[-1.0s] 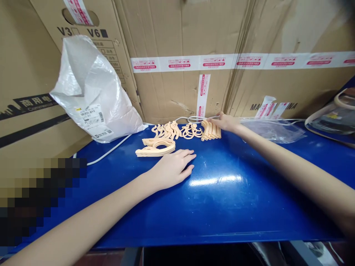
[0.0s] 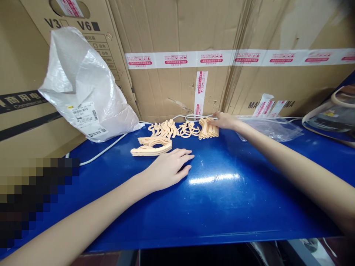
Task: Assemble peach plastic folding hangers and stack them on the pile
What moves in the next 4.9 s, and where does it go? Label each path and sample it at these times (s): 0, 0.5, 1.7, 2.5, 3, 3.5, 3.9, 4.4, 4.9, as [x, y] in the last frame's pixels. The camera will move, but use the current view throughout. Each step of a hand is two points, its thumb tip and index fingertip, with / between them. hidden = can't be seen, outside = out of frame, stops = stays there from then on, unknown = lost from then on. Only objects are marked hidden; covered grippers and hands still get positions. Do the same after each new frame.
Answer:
peach curved hanger arm: [215, 127] [213, 115] [201, 168] [208, 186] stops
peach curved hanger arm: [217, 126] [215, 114] [202, 164] [207, 180] stops
peach hanger hook: hidden hidden hidden [194, 130] [188, 123] [187, 152] [184, 158] [185, 160] [185, 161]
left hand: [190, 166]/[194, 158] [190, 165]/[196, 158] [192, 169]/[189, 166] [192, 190]/[181, 182] [190, 188]/[182, 182] [190, 189]/[178, 184] [187, 167]/[176, 172] [185, 162]/[182, 167] [184, 162]/[181, 166]
right hand: [208, 122]/[212, 118] [211, 113]/[211, 111] [200, 173]/[199, 168] [195, 129]/[195, 127] [194, 124]/[193, 126] [195, 160]/[195, 162] [191, 165]/[193, 166] [191, 168]/[193, 167] [199, 165]/[195, 165]

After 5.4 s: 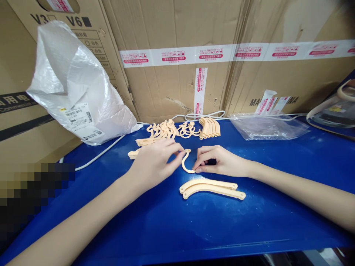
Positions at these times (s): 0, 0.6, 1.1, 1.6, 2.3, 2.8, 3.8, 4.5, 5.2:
peach hanger hook: [185, 163] [186, 163] [187, 163] [190, 170] stops
peach notched hanger piece: hidden hidden [170, 130] [171, 117] [190, 162] [188, 162] [187, 161] [195, 148] [200, 152]
left hand: [183, 152]/[182, 156] [175, 120]/[159, 124] [169, 127]/[161, 129] [171, 107]/[166, 110] [197, 154]/[196, 153] [195, 151]/[193, 156] [195, 150]/[191, 153] [194, 150]/[193, 154] [196, 155]/[197, 159]
right hand: [197, 171]/[193, 172] [196, 161]/[195, 165] [196, 163]/[195, 166] [197, 154]/[195, 159] [200, 147]/[195, 151] [199, 149]/[199, 154] [198, 151]/[193, 152] [205, 140]/[202, 139] [204, 150]/[199, 147]

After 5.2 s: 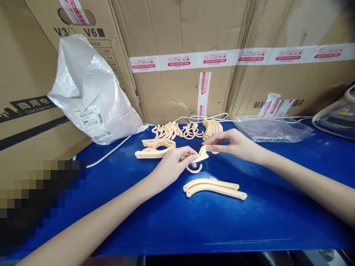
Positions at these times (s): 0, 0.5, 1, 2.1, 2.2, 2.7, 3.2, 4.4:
peach hanger hook: [192, 169] [192, 169] [192, 168] [194, 167] [193, 167] [196, 165] [195, 165] [202, 148]
peach notched hanger piece: [203, 153] [215, 153] [218, 152] [218, 152] [218, 152] [219, 152] [218, 151] [214, 155]
left hand: [199, 156]/[200, 160] [194, 158]/[195, 159] [193, 168]/[192, 165] [194, 170]/[191, 172] [193, 168]/[191, 171] [196, 167]/[192, 170] [196, 166]/[195, 170] [202, 167]/[211, 168]
right hand: [207, 151]/[202, 148] [218, 150]/[213, 150] [221, 149]/[219, 150] [221, 150]/[219, 147] [221, 151]/[219, 148] [221, 152]/[219, 149] [221, 151]/[221, 151] [206, 144]/[207, 146]

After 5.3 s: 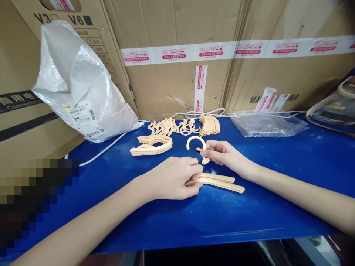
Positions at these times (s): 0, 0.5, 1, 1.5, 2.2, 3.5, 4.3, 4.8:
peach curved hanger arm: [215, 183] [218, 181] [192, 157] [187, 156] [192, 159] [196, 162] stops
peach hanger hook: [200, 144] [201, 142] [204, 140] [205, 140] [208, 136] stops
left hand: [199, 184]/[188, 184] [202, 181]/[193, 182] [196, 146]/[192, 149] [194, 153]/[189, 161] [198, 159]/[191, 165] [198, 165]/[195, 163] [198, 165]/[196, 161] [198, 165]/[195, 159]
right hand: [199, 154]/[205, 156] [201, 151]/[205, 154] [201, 149]/[204, 153] [202, 149]/[202, 144] [205, 145]/[205, 134] [207, 148]/[204, 135] [206, 148]/[203, 134] [206, 148]/[205, 132]

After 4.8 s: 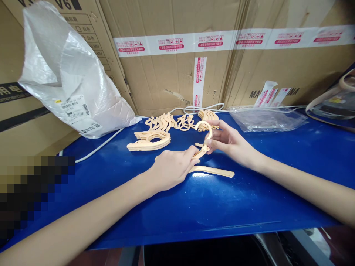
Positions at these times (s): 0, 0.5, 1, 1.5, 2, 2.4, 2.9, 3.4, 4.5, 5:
peach curved hanger arm: [195, 157] [195, 157] [195, 157] [196, 157] [191, 156] [179, 157] [174, 167] stops
peach curved hanger arm: [208, 170] [208, 170] [208, 170] [208, 170] [208, 170] [208, 170] [202, 164] [213, 150] [209, 155] [209, 156]
peach hanger hook: [208, 130] [208, 129] [207, 130] [208, 130] [208, 128] [198, 129] [188, 132] [186, 132] [193, 136] [190, 132]
left hand: [196, 160]/[194, 155] [197, 160]/[194, 157] [198, 159]/[194, 157] [198, 160]/[195, 157] [196, 155]/[198, 151] [197, 149]/[195, 157] [190, 149]/[193, 146] [191, 147]/[191, 146] [195, 149]/[198, 150] [198, 150]/[193, 151]
right hand: [205, 143]/[204, 126] [205, 143]/[202, 125] [204, 143]/[202, 126] [204, 145]/[203, 127] [202, 145]/[206, 128] [196, 159]/[203, 152] [199, 166]/[198, 167] [205, 143]/[208, 149] [200, 160]/[203, 159] [200, 160]/[204, 163]

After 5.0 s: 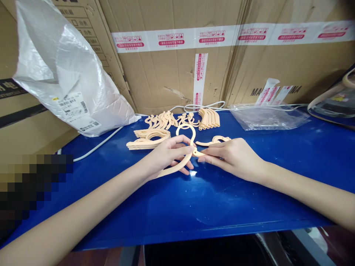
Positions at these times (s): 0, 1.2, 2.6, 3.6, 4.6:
peach curved hanger arm: [175, 168] [175, 170] [175, 169] [177, 167] [182, 164]
peach hanger hook: [191, 131] [196, 134] [193, 133] [197, 137] [206, 143]
left hand: [198, 149]/[194, 150] [198, 151]/[199, 152] [198, 152]/[194, 153] [198, 155]/[196, 163] [202, 167]/[199, 166]
right hand: [201, 159]/[204, 162] [202, 161]/[202, 158] [200, 159]/[209, 165] [200, 160]/[212, 166] [204, 169]/[199, 133]

